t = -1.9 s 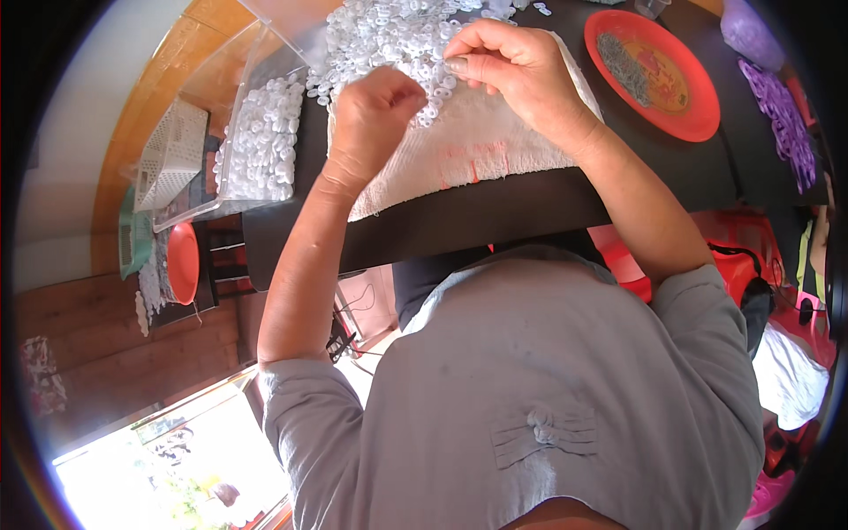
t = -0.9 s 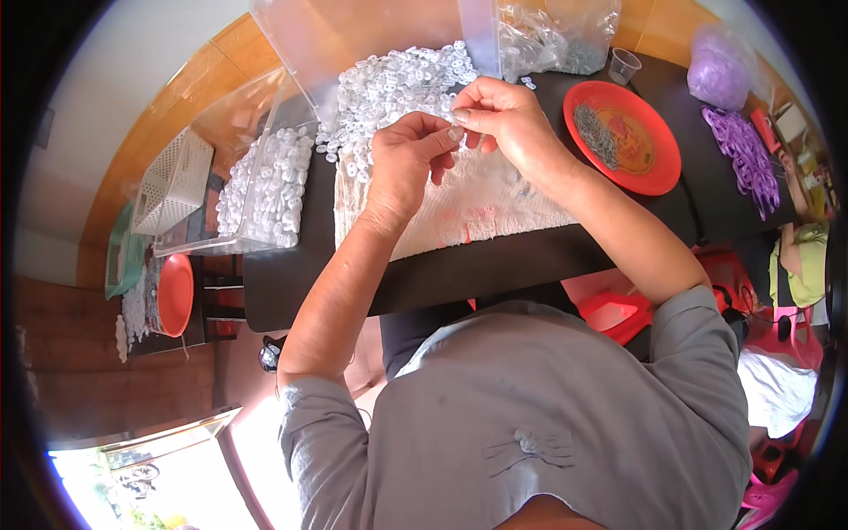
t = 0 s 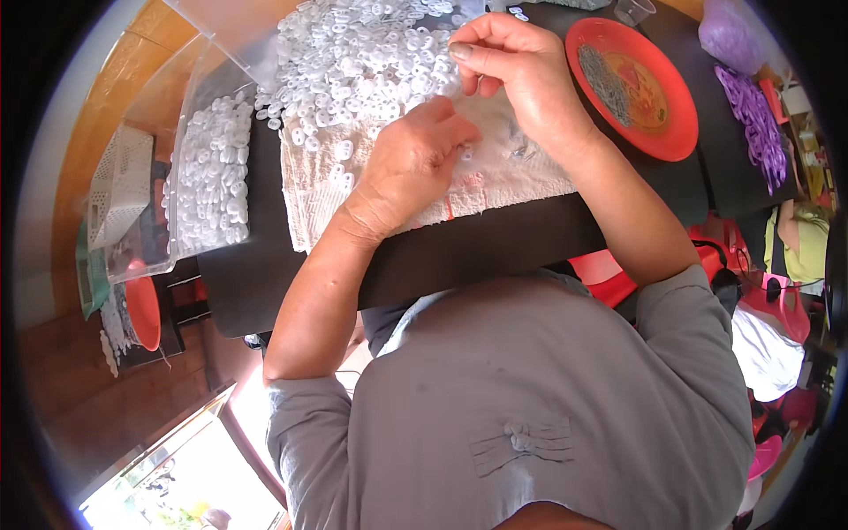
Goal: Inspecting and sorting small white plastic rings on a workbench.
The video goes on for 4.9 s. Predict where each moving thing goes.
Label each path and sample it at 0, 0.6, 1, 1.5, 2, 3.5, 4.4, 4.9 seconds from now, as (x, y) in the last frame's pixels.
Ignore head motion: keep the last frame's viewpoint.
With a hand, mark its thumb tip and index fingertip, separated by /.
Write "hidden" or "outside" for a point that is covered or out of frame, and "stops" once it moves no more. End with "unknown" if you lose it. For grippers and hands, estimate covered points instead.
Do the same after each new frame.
small white plastic ring: (466, 155) (447, 123) (430, 96) (437, 91) (435, 99) (422, 92) (422, 93) hidden
left hand: (454, 148)/(469, 138) (438, 110)/(441, 110) (416, 97)/(418, 87) (437, 108)/(422, 86) (436, 108)/(426, 91) (411, 95)/(411, 93) (411, 97)/(414, 97) (377, 82)/(380, 81)
right hand: (463, 51)/(454, 50) (449, 64)/(444, 63) (434, 83)/(433, 81) (447, 72)/(436, 75) (445, 80)/(433, 82) (442, 85)/(438, 82) (444, 87)/(439, 87) (430, 74)/(427, 73)

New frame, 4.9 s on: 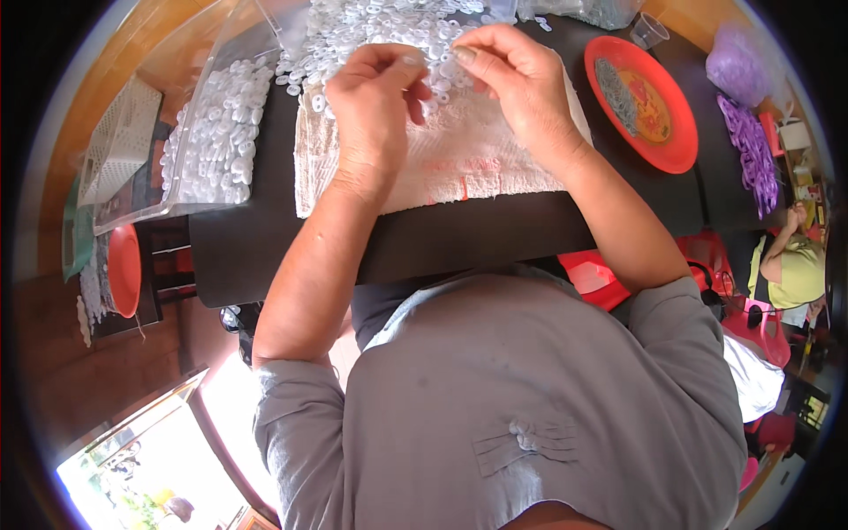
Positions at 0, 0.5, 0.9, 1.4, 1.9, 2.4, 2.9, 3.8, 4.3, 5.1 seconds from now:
small white plastic ring: hidden hidden hidden hidden hidden (458, 64) (464, 118) (473, 86) (478, 66) (472, 66)
left hand: (409, 58)/(412, 58) (372, 51)/(375, 51) (378, 51)/(383, 52) (383, 53)/(388, 55) (384, 53)/(387, 56) (415, 57)/(418, 60) (404, 58)/(410, 61) (417, 60)/(422, 63) (442, 70)/(441, 73) (445, 72)/(447, 77)
right hand: (461, 58)/(458, 57) (447, 90)/(444, 85) (436, 109)/(430, 104) (478, 118)/(478, 113) (476, 113)/(463, 112) (465, 66)/(463, 76) (479, 111)/(471, 109) (454, 127)/(455, 121) (489, 63)/(477, 64) (485, 68)/(474, 65)

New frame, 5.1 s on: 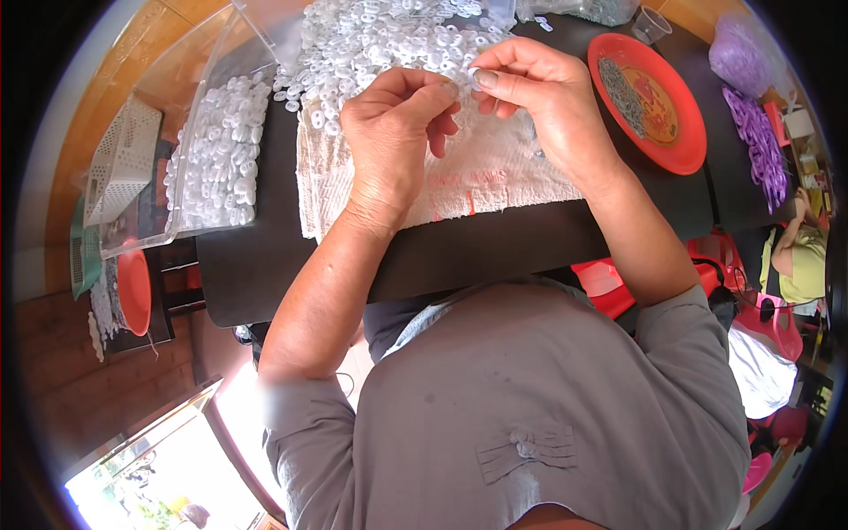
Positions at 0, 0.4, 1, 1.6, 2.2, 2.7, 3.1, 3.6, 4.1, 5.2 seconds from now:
small white plastic ring: (457, 87) (461, 86) (456, 88) (458, 89) (462, 94) (466, 99) (469, 103) (471, 110) (120, 102) hidden
small white plastic ring: (473, 77) (468, 77) (458, 81) (461, 83) (464, 90) (467, 96) (469, 100) (471, 107) (120, 102) hidden
left hand: (445, 85)/(447, 89) (455, 87)/(456, 85) (449, 88)/(450, 90) (454, 91)/(456, 93) (421, 80)/(426, 78) (414, 75)/(419, 75) (473, 111)/(471, 84) (481, 123)/(470, 102) (143, 97)/(127, 96) (482, 104)/(482, 104)
right hand: (486, 78)/(475, 75) (482, 77)/(472, 80) (475, 80)/(466, 83) (473, 85)/(466, 92) (480, 119)/(475, 114) (475, 126)/(465, 117) (477, 93)/(493, 111) (478, 91)/(483, 114) (527, 22)/(532, 53) (519, 40)/(519, 54)

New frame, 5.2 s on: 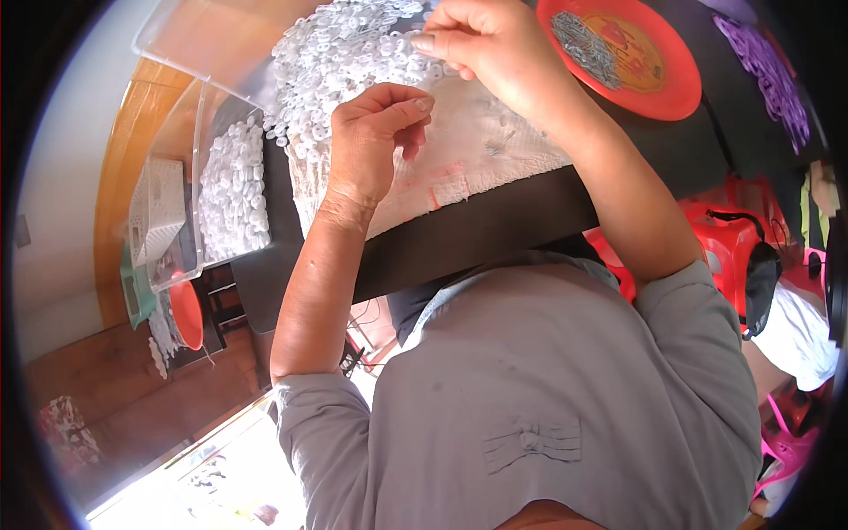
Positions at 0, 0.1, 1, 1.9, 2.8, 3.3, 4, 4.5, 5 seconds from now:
left hand: (425, 102)/(428, 102) (414, 102)/(418, 101) (401, 114)/(409, 114) (302, 125)/(307, 121) (374, 139)/(368, 132) (371, 143)/(365, 136) (400, 94)/(399, 91) (380, 101)/(385, 96) (383, 100)/(388, 96)
right hand: (424, 35)/(432, 48) (420, 57)/(431, 64) (450, 95)/(456, 89) (416, 95)/(412, 91) (413, 110)/(413, 104) (413, 110)/(411, 104) (407, 75)/(405, 76) (411, 86)/(407, 82) (412, 89)/(411, 85)

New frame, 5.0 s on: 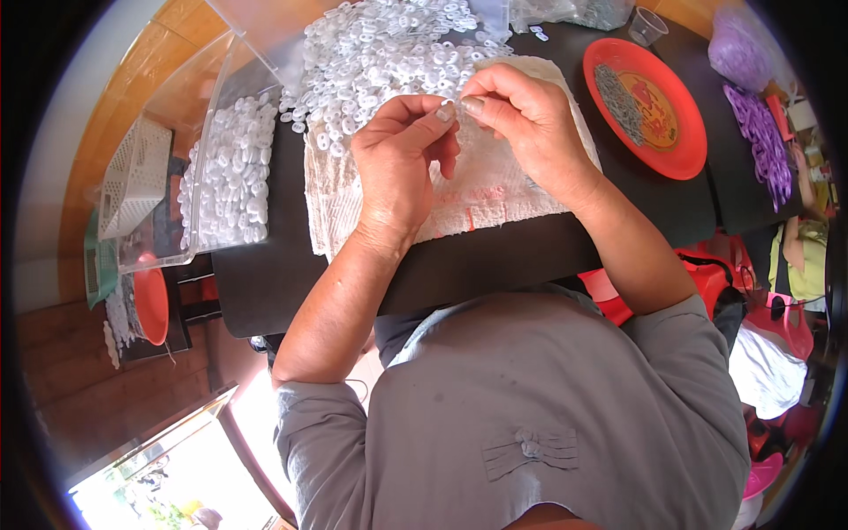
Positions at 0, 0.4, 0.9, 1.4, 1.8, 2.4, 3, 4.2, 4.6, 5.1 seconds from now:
small white plastic ring: hidden hidden hidden hidden hidden hidden (465, 88) (453, 97) (452, 97) (447, 102)
left hand: (440, 108)/(444, 105) (448, 120)/(446, 119) (443, 111)/(443, 111) (425, 95)/(428, 97) (371, 86)/(375, 86) (392, 89)/(395, 89) (428, 96)/(432, 97) (438, 105)/(442, 103) stops
right hand: (473, 105)/(472, 101) (468, 115)/(461, 116) (473, 93)/(469, 92) (467, 92)/(464, 94) (464, 108)/(464, 106) (453, 110)/(451, 104) (469, 86)/(459, 81) (463, 94)/(455, 95) (461, 92)/(457, 97) (454, 100)/(453, 106)

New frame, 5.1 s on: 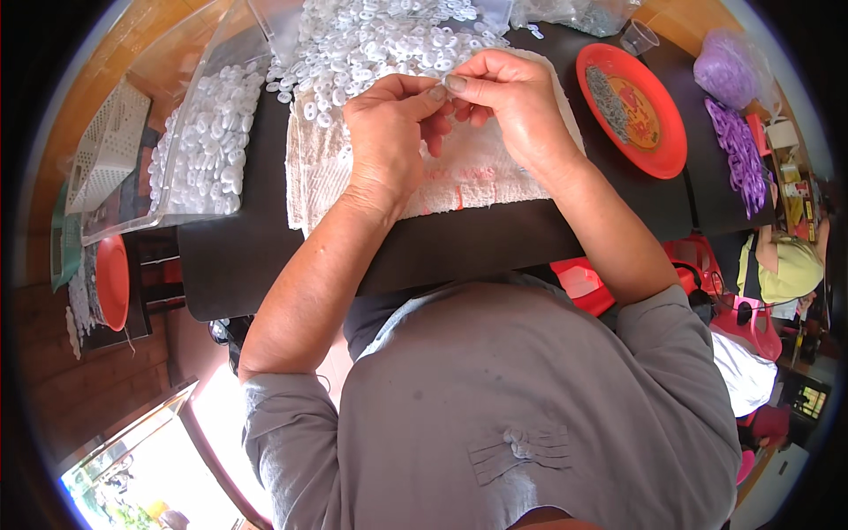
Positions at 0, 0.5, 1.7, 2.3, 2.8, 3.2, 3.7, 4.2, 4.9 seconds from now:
small white plastic ring: (444, 86) (446, 82) hidden hidden (469, 90) (469, 94) (399, 63) (334, 104) (432, 116)
small white plastic ring: (447, 81) (449, 78) hidden hidden (469, 88) (468, 91) (399, 60) (334, 101) (432, 113)
left hand: (438, 86)/(440, 88) (438, 82)/(441, 85) (404, 70)/(409, 73) (407, 71)/(412, 73) (466, 108)/(459, 82) (475, 116)/(462, 86) (402, 75)/(380, 50) (339, 120)/(324, 94) (437, 124)/(431, 128)
right hand: (455, 79)/(452, 85) (460, 76)/(456, 82) (464, 123)/(455, 117) (463, 117)/(452, 112) (476, 78)/(488, 101) (477, 78)/(488, 102) (500, 45)/(497, 73) (483, 66)/(480, 90) (451, 108)/(449, 117)

